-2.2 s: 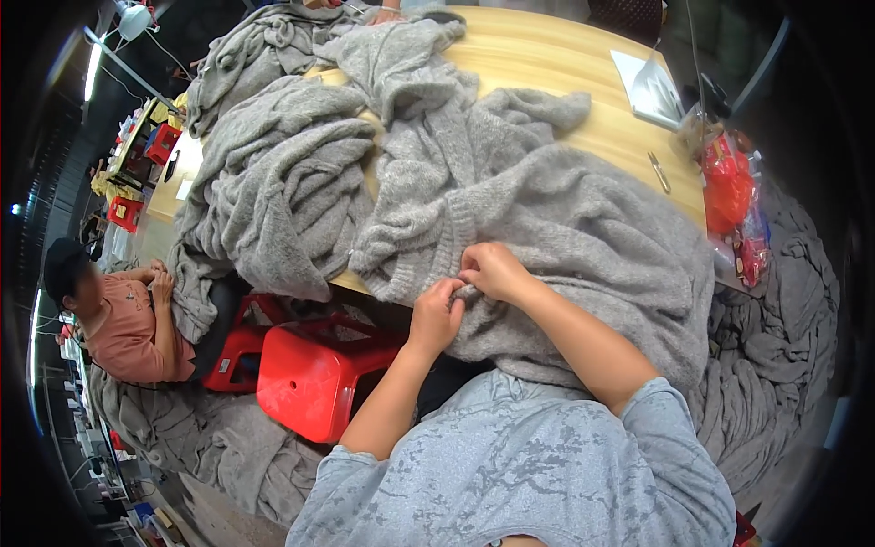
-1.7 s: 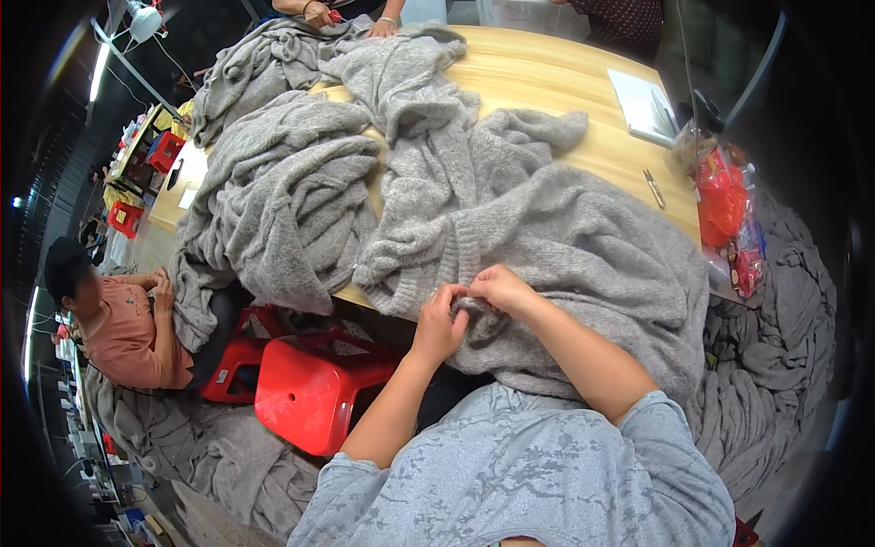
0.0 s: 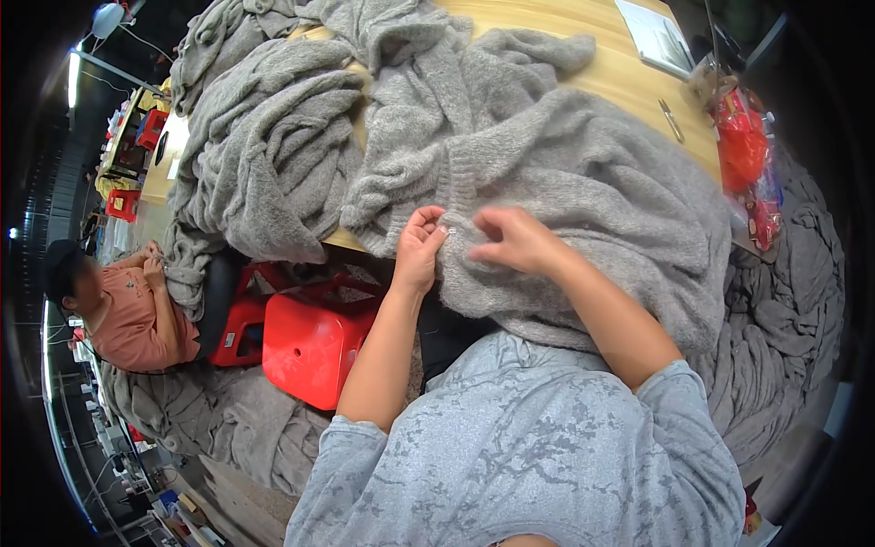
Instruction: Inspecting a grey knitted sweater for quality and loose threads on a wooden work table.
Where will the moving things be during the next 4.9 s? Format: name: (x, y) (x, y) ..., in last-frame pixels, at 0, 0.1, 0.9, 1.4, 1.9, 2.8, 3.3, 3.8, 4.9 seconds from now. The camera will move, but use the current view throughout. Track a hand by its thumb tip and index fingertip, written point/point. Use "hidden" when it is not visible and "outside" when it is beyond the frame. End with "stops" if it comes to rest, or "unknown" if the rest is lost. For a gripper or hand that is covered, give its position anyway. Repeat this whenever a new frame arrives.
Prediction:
left hand: (448, 227)/(444, 210) (439, 228)/(433, 210) (482, 239)/(483, 231) (487, 263)/(489, 255) (483, 252)/(492, 243) (490, 248)/(491, 237) (493, 243)/(491, 234) (494, 239)/(488, 235) (484, 239)/(487, 239)
right hand: (474, 255)/(484, 238) (504, 276)/(513, 257) (494, 251)/(498, 243) (502, 265)/(505, 257) (499, 231)/(501, 227) (499, 233)/(509, 237) (505, 241)/(502, 235) (504, 234)/(502, 229) (503, 242)/(500, 238)

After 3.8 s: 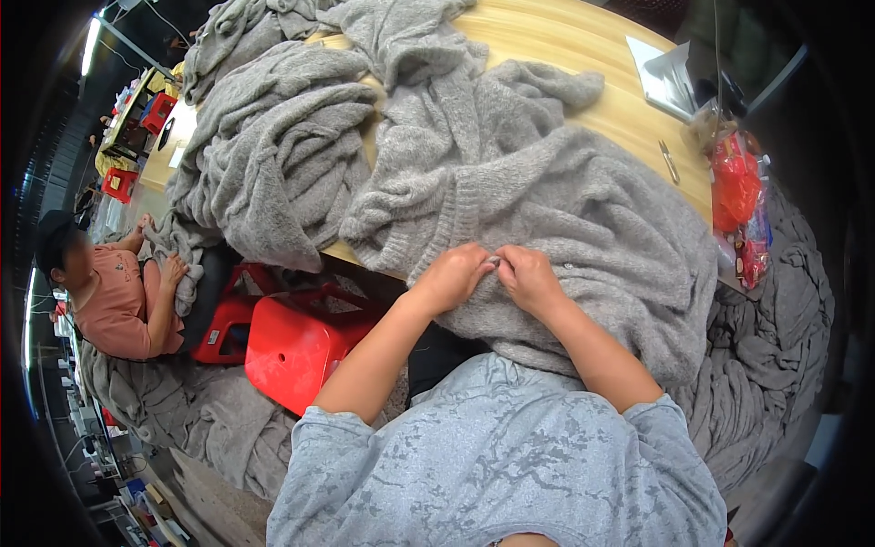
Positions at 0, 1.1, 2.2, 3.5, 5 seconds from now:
left hand: (490, 267)/(485, 262) (481, 265)/(483, 266) (478, 262)/(480, 269) (473, 282)/(476, 278) (508, 281)/(502, 281)
right hand: (500, 262)/(499, 257) (499, 270)/(496, 265) (492, 272)/(493, 273) (494, 275)/(495, 277) (514, 292)/(521, 285)

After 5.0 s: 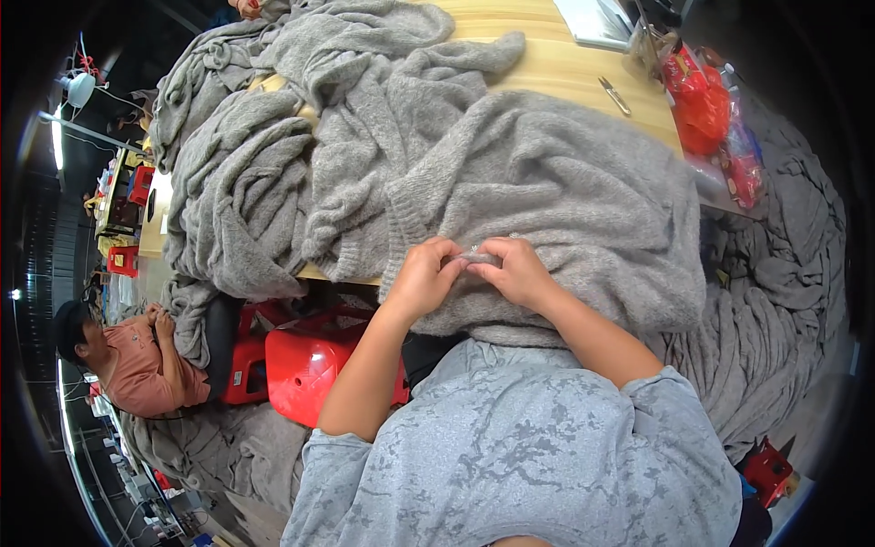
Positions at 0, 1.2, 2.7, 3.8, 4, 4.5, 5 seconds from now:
left hand: (464, 262)/(459, 263) (466, 265)/(473, 254) (472, 249)/(467, 238) (470, 246)/(468, 231) stops
right hand: (471, 271)/(479, 262) (482, 242)/(485, 241) (476, 232)/(480, 230) (477, 244)/(479, 234) (480, 247)/(479, 236) (480, 241)/(481, 235) (481, 237)/(479, 235)

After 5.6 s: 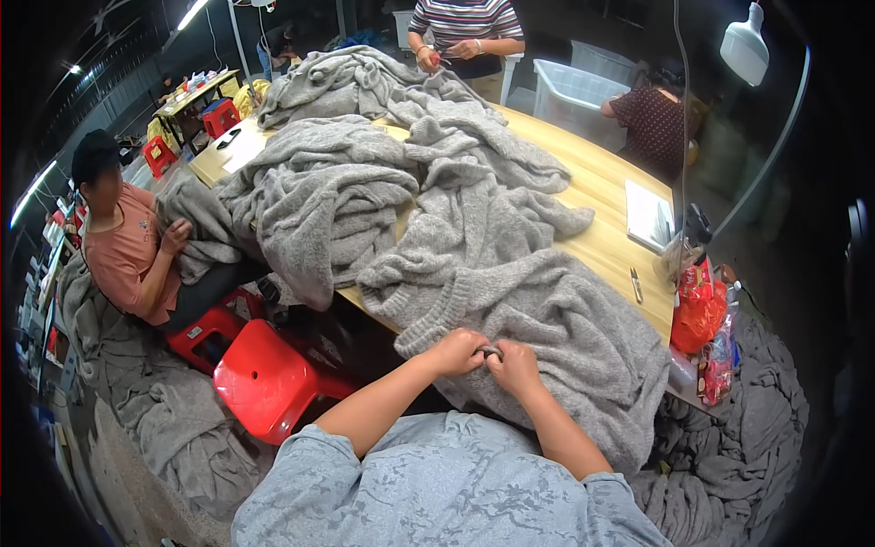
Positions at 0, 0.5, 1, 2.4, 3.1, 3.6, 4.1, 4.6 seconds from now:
left hand: (482, 355)/(484, 349) (481, 360)/(482, 357) (481, 349)/(483, 345) (498, 381)/(498, 376) (501, 373)/(509, 367) stops
right hand: (492, 354)/(496, 352) (497, 356)/(498, 356) (515, 373)/(521, 370) (516, 383)/(517, 378) (516, 359)/(517, 363) (520, 358)/(519, 364) (514, 360)/(514, 366) (510, 372)/(518, 370)

